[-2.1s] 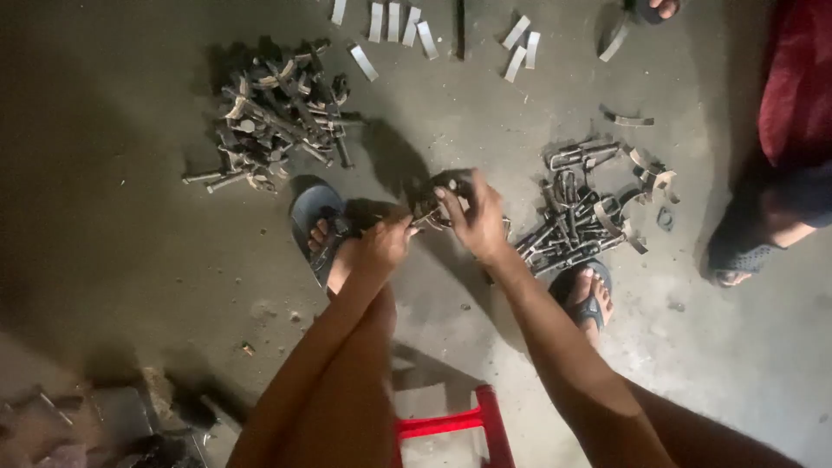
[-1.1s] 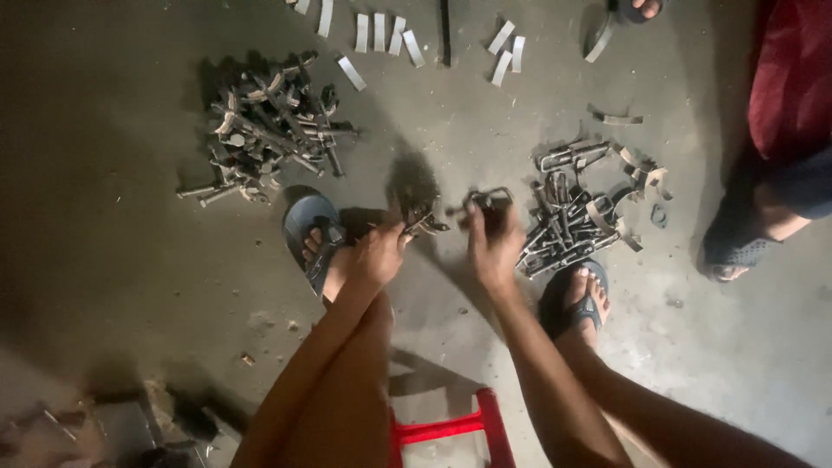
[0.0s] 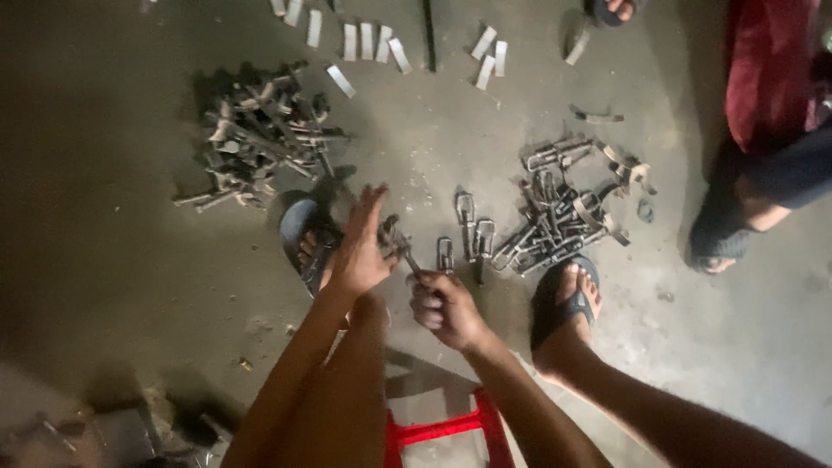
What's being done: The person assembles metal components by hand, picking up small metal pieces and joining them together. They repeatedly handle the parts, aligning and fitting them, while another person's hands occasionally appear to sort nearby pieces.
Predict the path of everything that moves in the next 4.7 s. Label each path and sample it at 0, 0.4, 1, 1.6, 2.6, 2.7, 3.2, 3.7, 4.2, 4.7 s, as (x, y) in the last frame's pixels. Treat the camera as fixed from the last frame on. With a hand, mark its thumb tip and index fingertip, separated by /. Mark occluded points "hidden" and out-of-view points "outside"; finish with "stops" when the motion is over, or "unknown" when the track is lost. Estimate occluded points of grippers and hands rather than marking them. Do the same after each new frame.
bolt clamp assembly with curved plates: (400, 246) (396, 252) (377, 245) (384, 243) (383, 249) (381, 243) (396, 246) (414, 263) (423, 282) (410, 273)
steel bolt with rectangular loop: (445, 256) (445, 256) (446, 254) (444, 252) (432, 257) (433, 251) (432, 271) (426, 314) (427, 338) (426, 324)
left hand: (410, 252)/(389, 189) (397, 261)/(391, 220) (373, 254)/(356, 225) (384, 257)/(350, 232) (412, 261)/(369, 243) (402, 257)/(385, 241) (396, 244)/(393, 219) (410, 251)/(418, 242) (411, 271)/(429, 263) (400, 277)/(416, 256)
right hand: (423, 275)/(430, 289) (436, 280)/(436, 289) (436, 288)/(457, 255) (416, 262)/(428, 235) (414, 248)/(430, 248) (427, 235)/(434, 246) (447, 235)/(436, 259) (430, 268)/(437, 291) (421, 301)/(438, 322) (427, 285)/(433, 310)

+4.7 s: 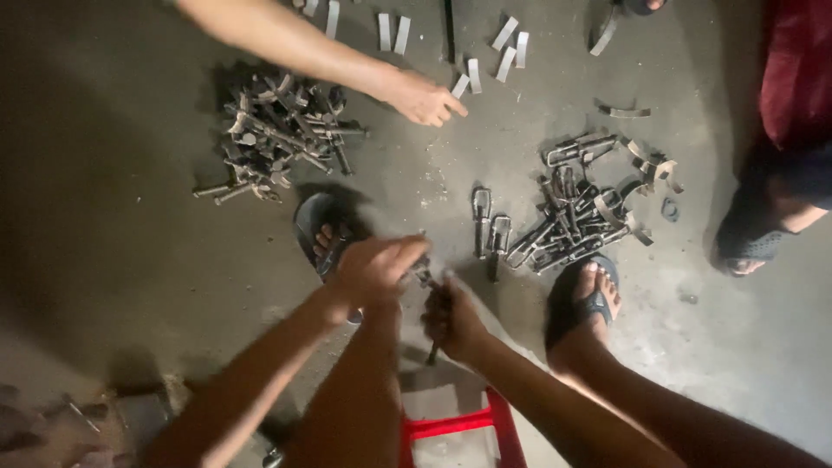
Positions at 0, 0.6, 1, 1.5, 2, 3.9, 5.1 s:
bolt clamp assembly with curved plates: (421, 268) (230, 173) (243, 167) stops
steel bolt with clamp head: hidden (321, 165) (431, 250) (406, 244) (411, 241) (377, 209) (391, 210)
steel bolt with rectangular loop: (437, 320) (436, 285) (435, 263) (476, 276) stops
left hand: (412, 271)/(427, 251) (260, 166)/(233, 141) (335, 204)/(313, 184) (420, 245)/(419, 231) (423, 245)/(423, 227) (377, 213)/(377, 204) (388, 214)/(385, 206)
right hand: (439, 280)/(445, 306) (314, 169)/(325, 194) (427, 263)/(437, 252) (552, 240)/(568, 223) (578, 214)/(587, 215) outside/(491, 9) (429, 217)/(427, 229)

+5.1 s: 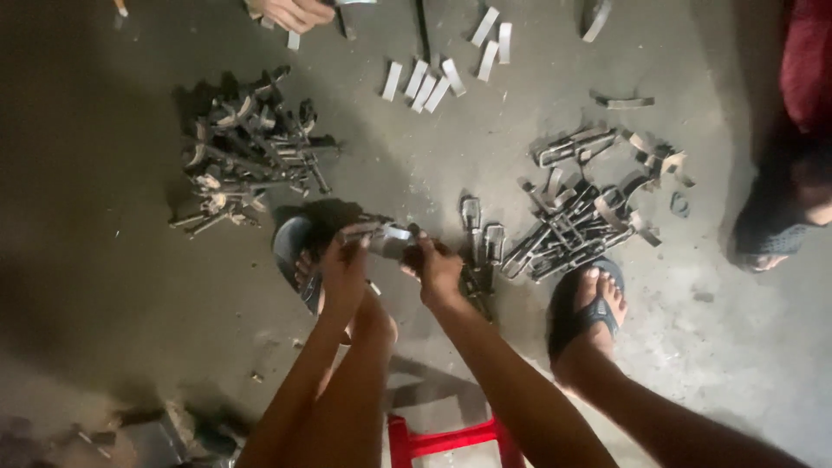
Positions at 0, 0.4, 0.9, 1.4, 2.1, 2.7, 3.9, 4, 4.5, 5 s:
steel bolt with clamp head: (370, 230) (366, 224) (367, 229) (370, 225) (378, 225) (372, 225) (370, 228) (370, 228) (384, 238) (394, 231)
curved silver metal strip: (452, 77) (452, 77) (463, 75) (409, 241) (399, 229) (394, 230) hidden hidden hidden hidden
left hand: (368, 235)/(365, 226) (366, 242)/(360, 229) (364, 239)/(357, 226) (366, 237)/(364, 225) (377, 240)/(369, 229) (355, 241)/(356, 240) (376, 241)/(370, 242) (378, 239)/(372, 241) (389, 253)/(377, 203) (404, 228)/(379, 213)
right hand: (417, 230)/(415, 241) (459, 143)/(470, 143) (463, 103)/(475, 99) (425, 248)/(422, 250) (444, 222)/(443, 230) (592, 156)/(619, 171) (401, 244)/(404, 235) (399, 247)/(402, 237) (384, 247)/(384, 236) (413, 242)/(414, 237)

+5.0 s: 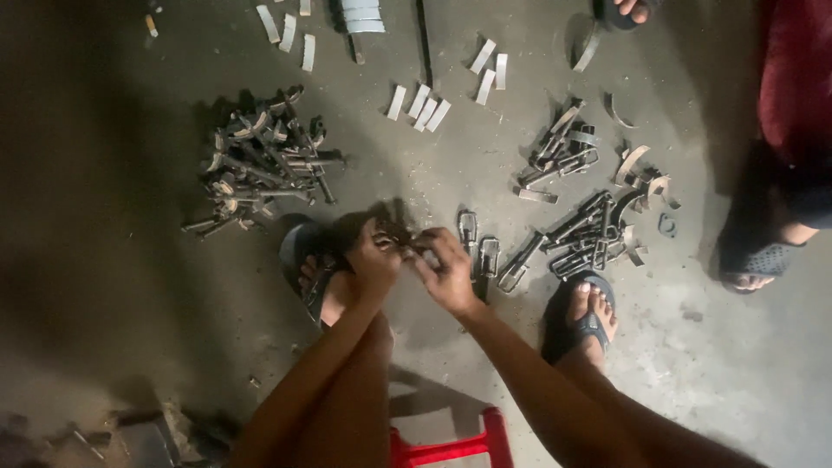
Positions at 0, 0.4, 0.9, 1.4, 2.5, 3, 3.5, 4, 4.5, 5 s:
steel bolt with clamp head: (394, 243) (408, 255) (414, 266) (417, 275) (403, 270) (397, 270) (396, 270) (403, 271) (402, 274) (398, 281)
left hand: (403, 242)/(380, 227) (411, 258)/(398, 228) (418, 274)/(418, 236) (413, 284)/(417, 243) (396, 286)/(394, 236) (389, 280)/(386, 235) (387, 283)/(386, 235) (389, 285)/(387, 237) (391, 288)/(389, 241) (381, 294)/(387, 249)
right hand: (412, 252)/(413, 248) (422, 263)/(429, 253) (413, 265)/(420, 259) (414, 262)/(417, 266) (424, 297)/(434, 289) (429, 289)/(432, 299) (421, 292)/(432, 294) (434, 291)/(432, 292) (436, 287)/(430, 313) (418, 298)/(427, 322)

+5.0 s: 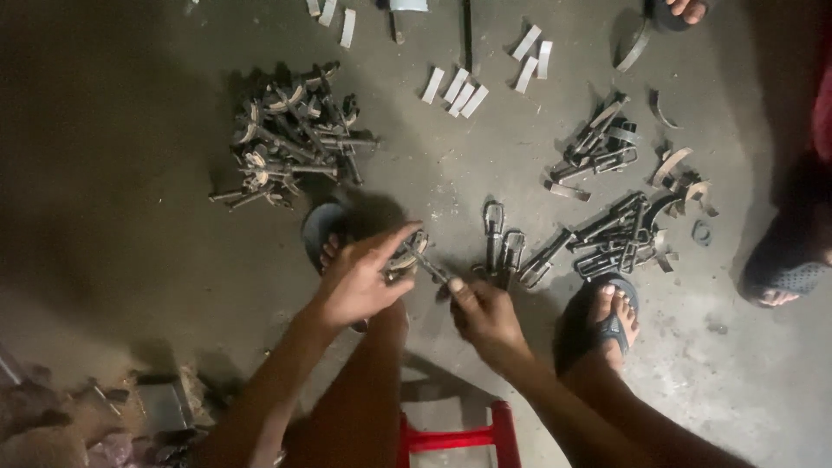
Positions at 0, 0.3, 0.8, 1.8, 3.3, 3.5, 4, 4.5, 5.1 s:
left hand: (408, 276)/(418, 230) (409, 282)/(416, 232) (412, 275)/(415, 228) (418, 284)/(425, 234) (410, 277)/(438, 229) (406, 276)/(435, 228) (425, 285)/(426, 232) (425, 286)/(426, 231) (431, 281)/(427, 231)
right hand: (447, 282)/(452, 308) (450, 288)/(451, 318) (453, 285)/(452, 310) (435, 270)/(433, 261) (435, 265)/(432, 259) (432, 264)/(430, 259) (430, 268)/(429, 260) (425, 270)/(428, 261) (423, 267)/(424, 265)

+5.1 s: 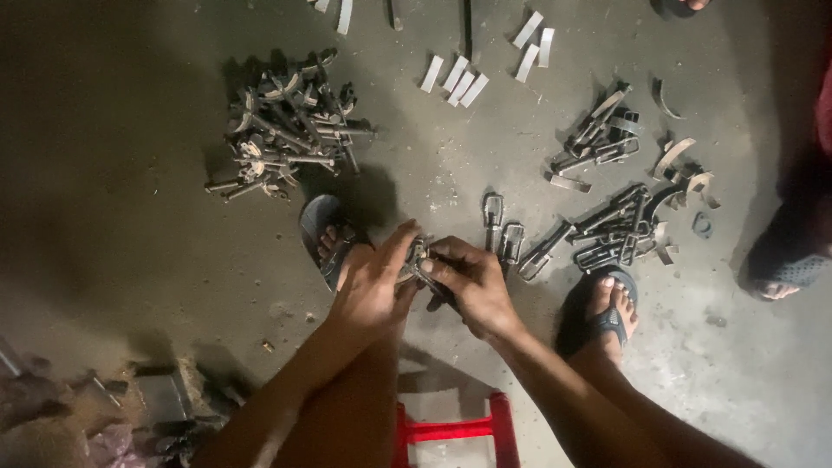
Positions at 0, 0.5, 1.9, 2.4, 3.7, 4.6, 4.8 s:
steel bolt with clamp head: (421, 269) (414, 266) (409, 262) (407, 265) (407, 264) (426, 233) (426, 232)
left hand: (428, 276)/(424, 225) (416, 279)/(413, 227) (402, 277)/(394, 227) (401, 284)/(401, 229) (391, 279)/(415, 230) (441, 265)/(434, 247) (447, 266)/(443, 249)
right hand: (420, 261)/(421, 260) (415, 257)/(417, 256) (435, 292)/(445, 292) (440, 280)/(453, 312) (404, 315)/(424, 319) (427, 272)/(427, 280) (425, 273)/(428, 280)

